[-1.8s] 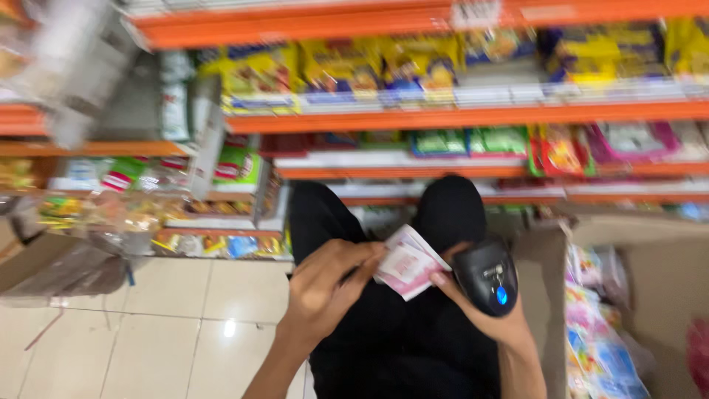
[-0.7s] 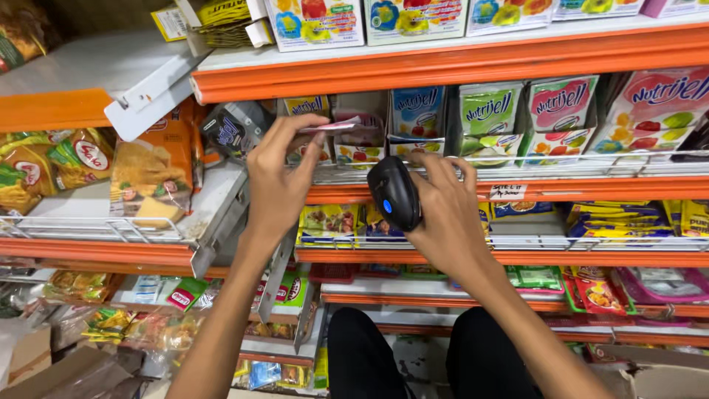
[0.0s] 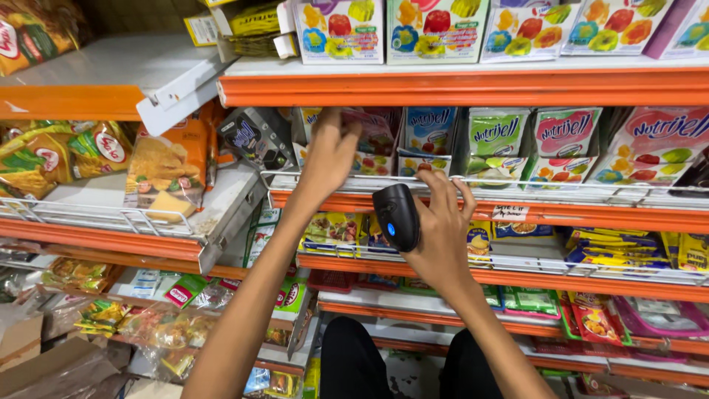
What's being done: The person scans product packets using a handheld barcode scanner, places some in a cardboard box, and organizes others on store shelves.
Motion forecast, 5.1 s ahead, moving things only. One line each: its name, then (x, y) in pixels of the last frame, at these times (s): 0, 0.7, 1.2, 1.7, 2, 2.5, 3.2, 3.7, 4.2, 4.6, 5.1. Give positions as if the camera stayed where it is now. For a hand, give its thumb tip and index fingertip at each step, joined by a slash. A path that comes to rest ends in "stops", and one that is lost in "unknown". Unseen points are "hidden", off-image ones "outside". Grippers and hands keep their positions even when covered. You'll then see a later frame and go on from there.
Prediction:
black handheld barcode scanner: (397, 216) (393, 216) (398, 223) (412, 235) (465, 237) (484, 191) (551, 200) outside outside outside outside
left hand: (358, 121)/(351, 104) (388, 147)/(384, 142) (380, 149)/(371, 130) (396, 167)/(387, 175) (421, 184)/(413, 170) (449, 179)/(434, 150) (492, 210)/(490, 190) outside outside outside outside
right hand: (389, 226)/(402, 198) (389, 223)/(401, 193) (396, 226)/(404, 193) (405, 240)/(411, 206) (447, 247)/(454, 217) (485, 223)/(485, 187) (526, 230)/(543, 198) outside outside outside outside

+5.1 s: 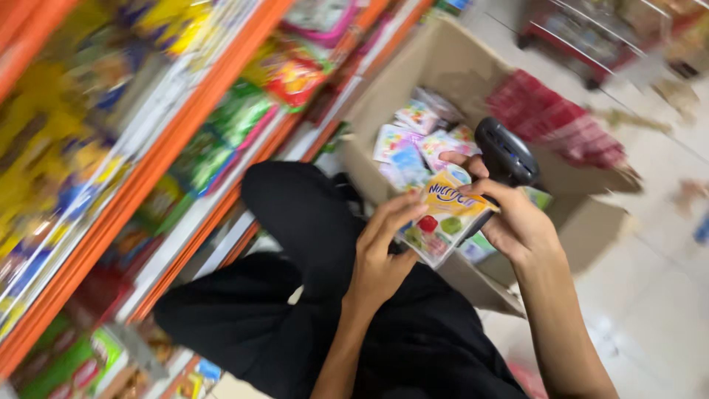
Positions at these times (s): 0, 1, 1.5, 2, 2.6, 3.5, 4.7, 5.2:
black handheld barcode scanner: (505, 154) (329, 323) (371, 249) (399, 185) (413, 191) outside hidden hidden
orange-yellow Nutrijell packet: (443, 217) (287, 267) (220, 260) (269, 258) (304, 258) outside hidden hidden
left hand: (426, 241)/(424, 206) (260, 286)/(272, 272) (248, 270)/(249, 276) (261, 247)/(264, 243) (262, 244)/(271, 241) outside unknown
right hand: (466, 194)/(481, 182) (344, 322)/(329, 307) (348, 275)/(368, 263) (374, 204)/(387, 172) (381, 213)/(392, 183) (455, 18)/outside unknown

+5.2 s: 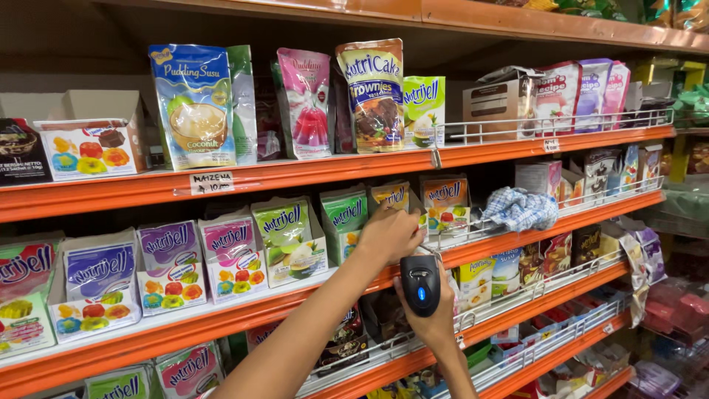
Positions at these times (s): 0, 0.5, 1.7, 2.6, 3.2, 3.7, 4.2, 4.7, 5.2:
black handheld barcode scanner: (420, 284) (431, 309) outside outside outside outside outside outside outside
left hand: (423, 231)/(412, 222) (439, 241)/(431, 222) outside outside outside outside outside outside outside
right hand: (396, 278)/(411, 261) (410, 306)/(426, 289) outside outside outside outside outside outside outside

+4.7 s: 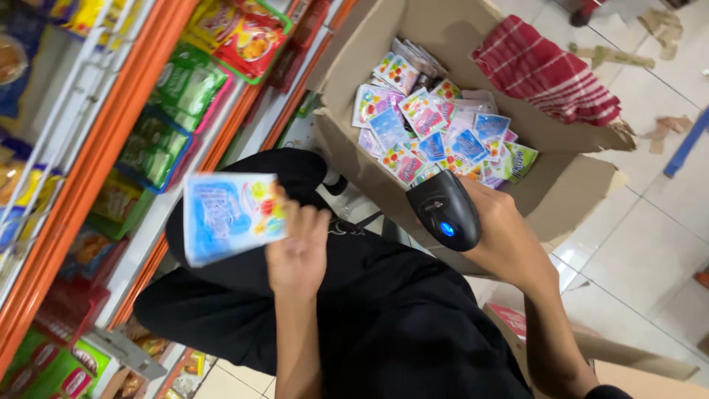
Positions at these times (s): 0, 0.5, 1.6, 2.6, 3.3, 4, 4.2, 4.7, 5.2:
black handheld barcode scanner: (444, 211) (443, 214) outside outside outside (503, 82) (655, 120) (492, 136) (518, 123)
blue Nutrijell packet: (233, 216) (356, 237) outside outside outside hidden hidden hidden hidden
left hand: (285, 208)/(289, 210) (321, 223)/(317, 226) outside outside outside (152, 143)/(134, 135) (461, 180)/(466, 169) (499, 179)/(498, 160) (502, 169)/(511, 158)
right hand: (442, 227)/(441, 196) (398, 239)/(398, 192) outside outside outside (446, 100)/(470, 96) (593, 139)/(614, 123) (496, 157)/(503, 149) (522, 137)/(530, 123)

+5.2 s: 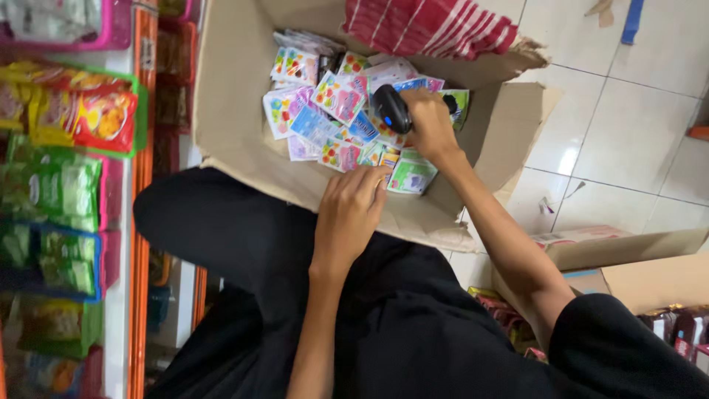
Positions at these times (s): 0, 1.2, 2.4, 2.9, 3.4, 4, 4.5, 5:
black handheld barcode scanner: (392, 109) (266, 244) (287, 362) (266, 339) outside outside (155, 360) hidden
blue Nutrijell packet: hidden (235, 333) (233, 332) (159, 372) (194, 369) outside outside hidden
left hand: (383, 185)/(385, 170) (242, 358)/(231, 359) (212, 361)/(211, 354) (157, 390)/(165, 386) (181, 390)/(194, 389) outside outside unknown
right hand: (402, 120)/(401, 105) (259, 279)/(257, 270) (293, 353)/(284, 354) (274, 329)/(252, 334) outside outside outside/(147, 378) outside

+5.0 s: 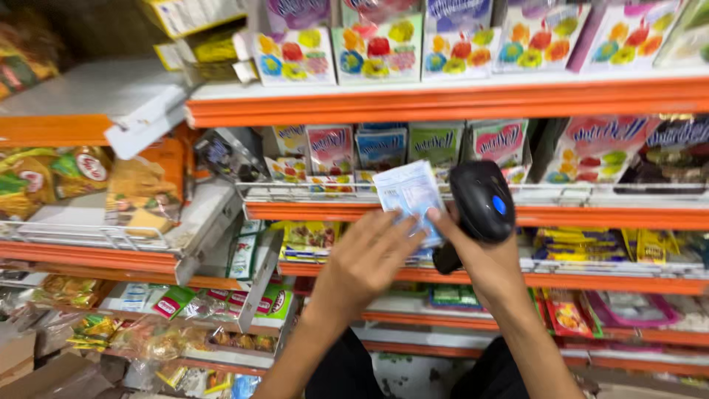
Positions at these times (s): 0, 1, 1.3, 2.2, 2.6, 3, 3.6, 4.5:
black handheld barcode scanner: (482, 202) (405, 233) (405, 236) (585, 361) outside outside outside outside
blue Nutrijell packet: (410, 203) (382, 150) (377, 144) hidden hidden hidden hidden hidden
left hand: (405, 251)/(419, 226) (378, 153)/(376, 132) (386, 161)/(386, 139) (510, 281)/(506, 271) outside outside outside outside/(492, 349)
right hand: (435, 219)/(450, 214) (426, 243)/(422, 210) (429, 247)/(422, 214) (546, 355)/(564, 353) outside outside outside outside

